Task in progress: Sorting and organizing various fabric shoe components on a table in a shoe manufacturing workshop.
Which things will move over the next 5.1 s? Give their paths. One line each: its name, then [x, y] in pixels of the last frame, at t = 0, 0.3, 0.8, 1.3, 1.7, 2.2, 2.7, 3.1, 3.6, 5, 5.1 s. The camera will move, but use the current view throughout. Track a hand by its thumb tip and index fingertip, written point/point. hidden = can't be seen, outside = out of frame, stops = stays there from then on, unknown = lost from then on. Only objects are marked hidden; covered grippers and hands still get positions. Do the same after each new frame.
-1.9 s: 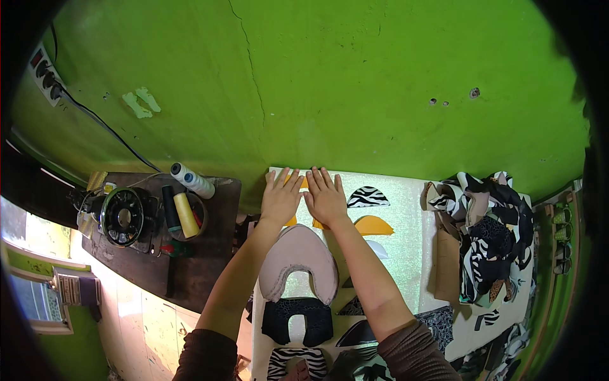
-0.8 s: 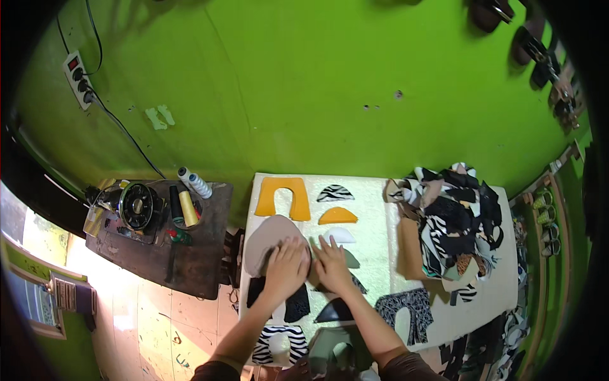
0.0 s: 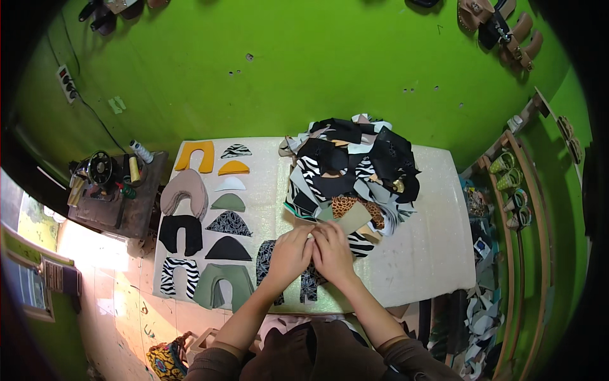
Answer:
olive green U-shaped fabric piece: [352, 218] [351, 217] [352, 217] [342, 229] [350, 247] [295, 244] [230, 277] [230, 278] [225, 278] stops
zebra-print U-shaped fabric piece: [360, 244] [360, 244] [360, 244] [360, 244] [360, 244] [360, 244] [360, 244] [360, 244] [360, 244] [346, 231] [345, 237]
left hand: [309, 241]/[310, 227] [321, 226]/[324, 208] [337, 230]/[334, 226] [327, 221]/[314, 195] [342, 244]/[331, 214] [265, 261]/[267, 249] [210, 273]/[212, 274] [214, 279]/[214, 277] [215, 279]/[208, 264] [338, 235]/[329, 221] [341, 232]/[329, 224]
right hand: [315, 245]/[314, 230] [337, 246]/[336, 228] [329, 255]/[343, 228] [362, 230]/[355, 218] [343, 220]/[338, 211] [290, 231]/[290, 228] [247, 270]/[251, 268] [248, 274]/[255, 267] [243, 277]/[246, 262] [350, 242]/[356, 227] [348, 245]/[352, 232]

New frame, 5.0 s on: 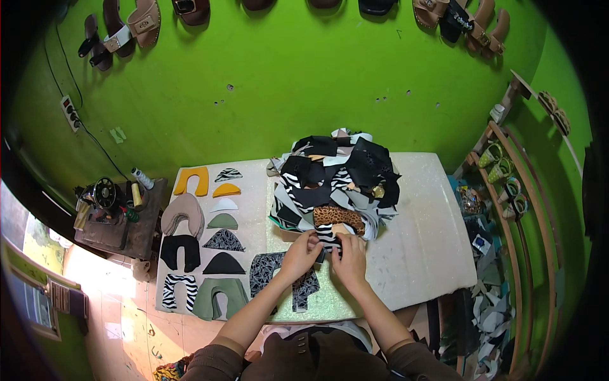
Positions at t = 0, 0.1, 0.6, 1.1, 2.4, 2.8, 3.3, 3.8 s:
zebra-print U-shaped fabric piece: [327, 238] [327, 244] [348, 218] [310, 241] [268, 222] [258, 216] [277, 211] [286, 208]
zebra-print U-shaped fabric piece: [291, 186] [291, 186] [291, 186] [291, 186] [291, 184] [291, 185] [314, 161] [323, 149]
left hand: [322, 243]/[314, 231] [325, 240]/[314, 235] [338, 219]/[334, 211] [309, 241]/[310, 231] [252, 210]/[242, 199] [241, 209]/[219, 199] [259, 199]/[260, 193] [259, 196]/[265, 184]
right hand: [334, 249]/[339, 235] [333, 252]/[336, 240] [358, 228]/[360, 213] [321, 239]/[318, 232] [293, 194]/[302, 187] [295, 190]/[302, 186] [329, 160]/[322, 163] [338, 149]/[331, 148]

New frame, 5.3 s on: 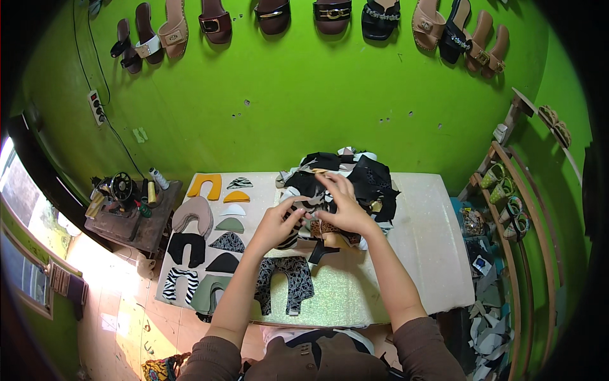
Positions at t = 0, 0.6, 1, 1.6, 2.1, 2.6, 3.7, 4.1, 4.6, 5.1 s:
zebra-print U-shaped fabric piece: [291, 229] [268, 227] [226, 251] [193, 284] [190, 282] stops
zebra-print U-shaped fabric piece: [310, 206] [270, 227] [226, 251] [193, 284] [190, 282] stops
left hand: [302, 212]/[305, 200] [253, 216]/[255, 210] [209, 256]/[213, 249] [180, 286]/[181, 279] [180, 285]/[178, 279] [180, 285]/[171, 271] [201, 298]/[199, 294] [197, 300]/[196, 292] [186, 282]/[183, 267] [185, 281]/[180, 269]
right hand: [318, 215]/[321, 179] [286, 226]/[280, 219] [238, 247]/[238, 245] [200, 292]/[203, 283] [201, 299]/[203, 282] [193, 293]/[192, 278] [203, 297]/[199, 287] [196, 291]/[196, 283] [196, 280]/[196, 274] [194, 278]/[194, 272]

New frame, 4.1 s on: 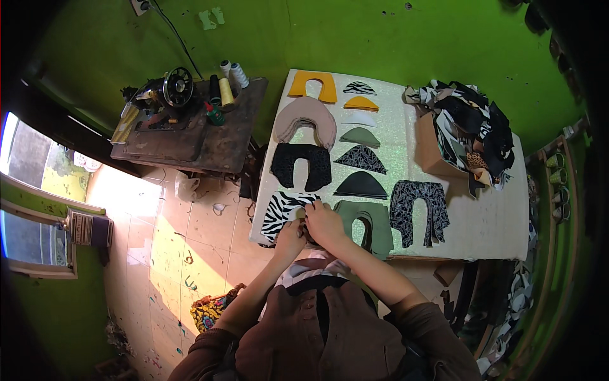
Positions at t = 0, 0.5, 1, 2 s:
left hand: [304, 233]/[301, 223] [291, 211]/[290, 192] [287, 208]/[281, 194] [289, 220]/[285, 201]
right hand: [310, 222]/[311, 211] [305, 207]/[305, 199] [302, 205]/[302, 196] [309, 228]/[309, 216]

